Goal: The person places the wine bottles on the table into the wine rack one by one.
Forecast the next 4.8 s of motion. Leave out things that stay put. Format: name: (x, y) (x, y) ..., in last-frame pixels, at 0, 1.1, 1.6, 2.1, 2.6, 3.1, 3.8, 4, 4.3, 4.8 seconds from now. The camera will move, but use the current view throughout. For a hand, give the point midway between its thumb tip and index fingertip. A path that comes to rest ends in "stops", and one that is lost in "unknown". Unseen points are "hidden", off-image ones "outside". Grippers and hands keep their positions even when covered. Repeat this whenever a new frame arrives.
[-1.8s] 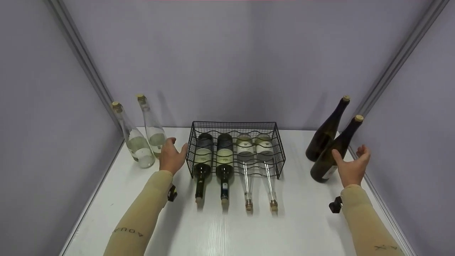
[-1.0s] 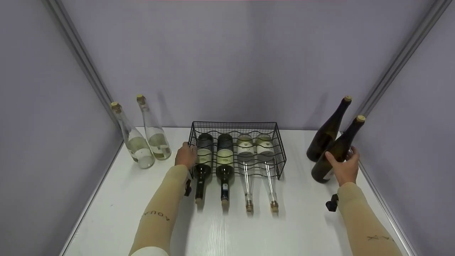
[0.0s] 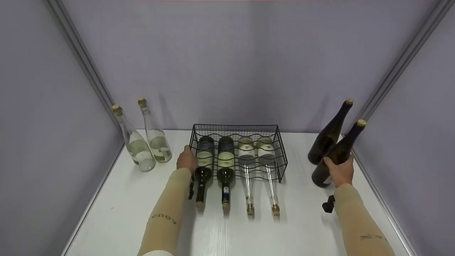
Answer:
dark wine bottle with white label: (336, 159) (320, 166) (316, 171) (316, 172) (315, 172) (315, 172) (316, 171) (315, 170) (315, 168) (310, 167)
right hand: (337, 153) (318, 163) (314, 168) (315, 176) (310, 185) stops

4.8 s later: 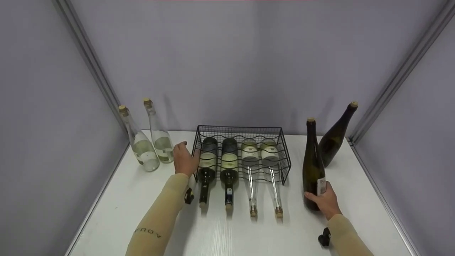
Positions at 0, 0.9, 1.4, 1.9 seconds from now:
dark wine bottle with white label: (314, 169) (314, 166) (315, 160) (304, 160)
left hand: (191, 146) (190, 143) (196, 138) (210, 140)
right hand: (312, 186) (315, 181) (317, 177) (310, 175)

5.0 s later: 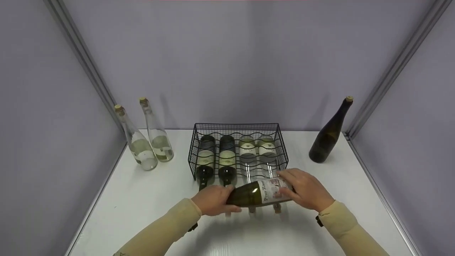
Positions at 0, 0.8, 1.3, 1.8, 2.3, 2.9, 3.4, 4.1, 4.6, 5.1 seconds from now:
dark wine bottle with white label: (250, 194) (241, 166) (227, 156) (212, 152) (206, 152) (204, 152) stops
left hand: (236, 202) (229, 183) (223, 176) (211, 166) (206, 165) (205, 164) (202, 163) (200, 168) (201, 178) (199, 177)
right hand: (277, 180) (287, 148) (283, 148) stops

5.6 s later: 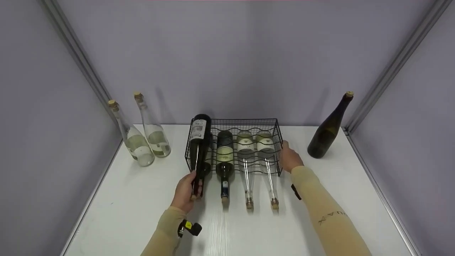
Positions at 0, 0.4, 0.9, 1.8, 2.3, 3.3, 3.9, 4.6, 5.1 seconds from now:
left hand: (196, 174) (197, 172) (197, 171) (197, 171) (195, 172) (182, 148) (188, 143) (186, 153) (186, 155)
right hand: (281, 147) (281, 146) (281, 147) (282, 146) (281, 146) (333, 127) (348, 105) (345, 100) (345, 102)

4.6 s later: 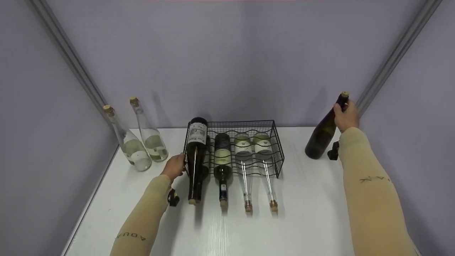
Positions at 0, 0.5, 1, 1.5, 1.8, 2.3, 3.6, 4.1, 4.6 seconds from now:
dark wine bottle with white label: (325, 129) (325, 131) (324, 133) (323, 138) (321, 140) (319, 151) (319, 166) stops
left hand: (183, 157) (184, 159) (183, 158) (183, 158) (184, 158) (183, 158) (183, 158) (183, 158) (177, 151)
right hand: (340, 100) (341, 103) (340, 104) (340, 108) (338, 112) (334, 123) (315, 163) (313, 169) (313, 170)

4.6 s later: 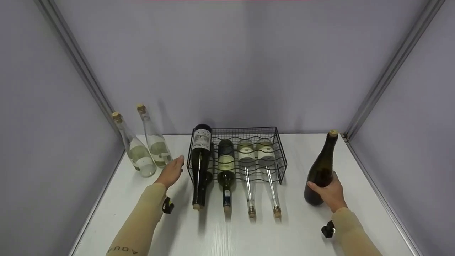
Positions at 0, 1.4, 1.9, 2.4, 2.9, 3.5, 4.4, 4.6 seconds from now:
dark wine bottle with white label: (321, 172) (285, 179) (279, 184) (273, 187) (266, 179) (240, 166) (221, 158) (222, 158)
left hand: (181, 157) (234, 164) (250, 192) (250, 206) (249, 202) (235, 188) (222, 179) (224, 179)
right hand: (316, 176) (291, 180) (281, 182) (277, 182) (272, 171) (284, 154) stops

